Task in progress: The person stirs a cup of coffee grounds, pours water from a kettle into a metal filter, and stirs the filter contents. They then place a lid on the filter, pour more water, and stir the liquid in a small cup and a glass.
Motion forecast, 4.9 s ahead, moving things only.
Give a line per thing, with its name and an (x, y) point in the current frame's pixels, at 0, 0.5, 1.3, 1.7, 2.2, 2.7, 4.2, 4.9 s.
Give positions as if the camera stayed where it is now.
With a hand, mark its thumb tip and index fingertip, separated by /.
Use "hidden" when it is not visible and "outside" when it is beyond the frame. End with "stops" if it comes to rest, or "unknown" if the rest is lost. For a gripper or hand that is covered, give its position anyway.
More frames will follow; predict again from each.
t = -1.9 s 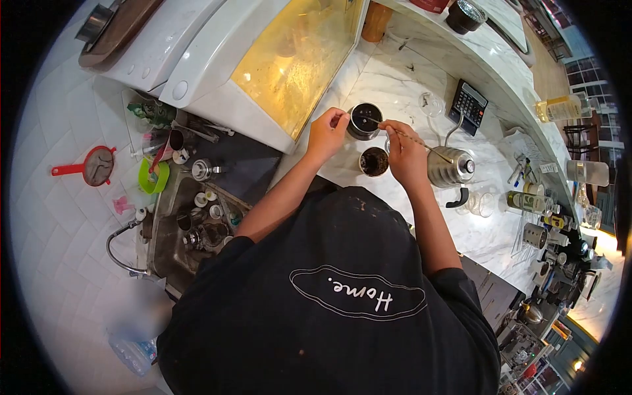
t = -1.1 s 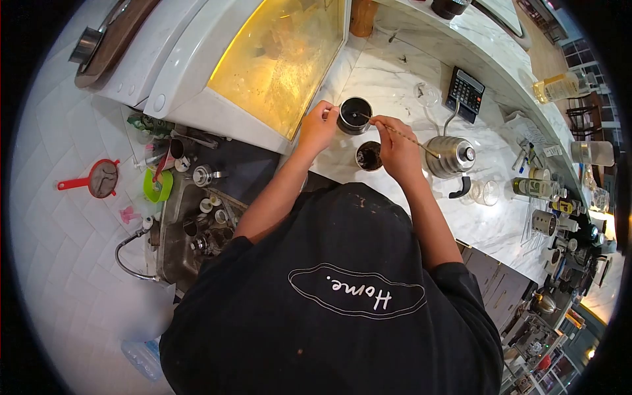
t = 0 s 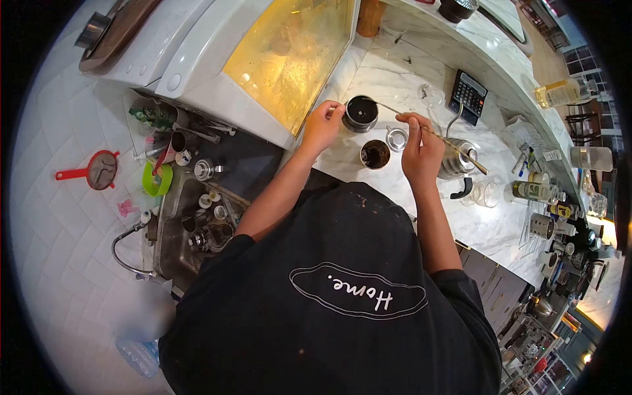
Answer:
long twisted metal bar spoon: (425, 128) (406, 125) (399, 128) (431, 132) (452, 141) (497, 160) (507, 203) (504, 198)
round steel filter lid: (397, 139) (397, 139) (397, 139) (397, 139) (397, 139) (397, 139) (400, 195) (411, 174)
left hand: (341, 108)/(340, 109) (343, 107)/(341, 108) (343, 107)/(342, 109) (343, 107)/(342, 109) (337, 121)/(324, 106) (382, 156)/(376, 137) (396, 205)/(406, 198) (415, 185)/(402, 164)
right hand: (408, 120)/(399, 120) (387, 121)/(384, 117) (385, 125)/(382, 120) (417, 123)/(405, 122) (456, 139)/(442, 131) (507, 163)/(494, 153) (511, 198)/(502, 188) (509, 196)/(499, 186)

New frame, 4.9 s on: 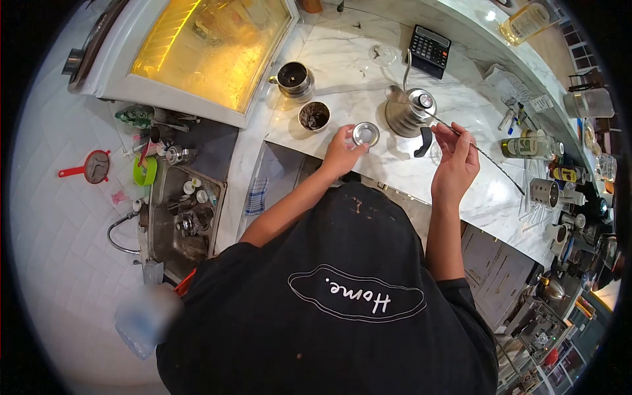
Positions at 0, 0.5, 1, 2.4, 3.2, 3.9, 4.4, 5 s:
long twisted metal bar spoon: (462, 137) (428, 107) (352, 66) (344, 86) (348, 88) (349, 86) (356, 88) (411, 164)
perforated metal filter press disc: hidden hidden hidden (281, 67) (286, 68) (285, 67) (293, 66) (363, 131)
left hand: (366, 144)/(352, 125) (316, 127)/(307, 109) (276, 89)/(267, 73) (276, 82)/(280, 78) (276, 83)/(278, 79) (271, 86)/(273, 80) (267, 96)/(266, 89) (296, 137)/(292, 129)
right hand: (467, 133)/(452, 124) (435, 106)/(418, 99) (337, 62)/(333, 68) (335, 80)/(324, 84) (350, 86)/(339, 83) (357, 85)/(345, 82) (368, 88)/(354, 84) (420, 163)/(409, 158)

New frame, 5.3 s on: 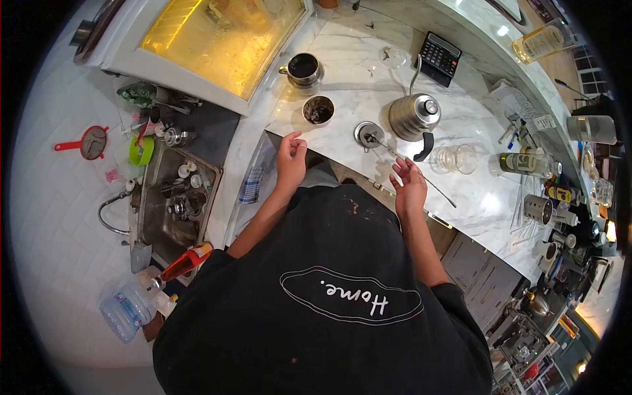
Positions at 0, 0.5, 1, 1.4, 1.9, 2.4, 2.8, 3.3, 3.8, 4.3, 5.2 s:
long twisted metal bar spoon: (410, 167) (408, 165) (425, 177) (406, 114) (339, 73) (325, 88) (327, 98) (330, 93) (330, 93) (332, 86) (335, 82)
left hand: (304, 142)/(301, 133) (304, 144)/(301, 136) (298, 140)/(293, 131) (286, 88)/(273, 74) (301, 83)/(287, 64) (304, 87)/(285, 83) (302, 87)/(284, 85) (296, 85)/(286, 79) (293, 83)/(288, 82) stops
right hand: (415, 165)/(405, 159) (412, 161)/(403, 156) (429, 176)/(419, 167) (405, 111)/(393, 103) (323, 67)/(322, 64) (314, 81)/(312, 72) (314, 89)/(312, 81) (316, 86)/(315, 78) (315, 86)/(314, 79) (321, 79)/(319, 73) (322, 74)/(319, 72)

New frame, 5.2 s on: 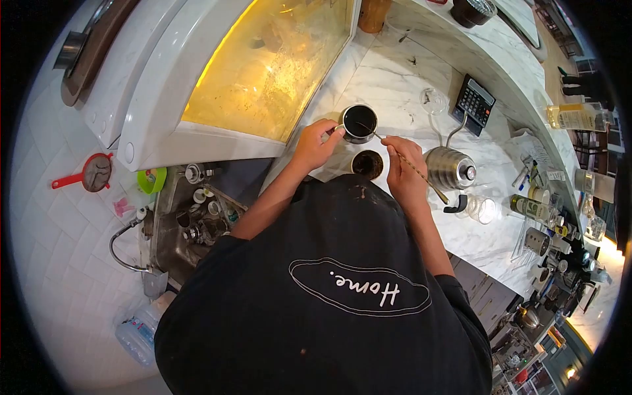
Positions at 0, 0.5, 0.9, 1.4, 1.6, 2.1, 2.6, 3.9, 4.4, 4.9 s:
left hand: (342, 132)/(338, 128) (341, 131)/(339, 128) (341, 130)/(338, 128) (342, 131)/(339, 131) (342, 130)/(340, 132) (342, 131)/(340, 132) (342, 131)/(339, 136) (344, 129)/(345, 141) (344, 133)/(342, 146) (345, 132)/(342, 146)

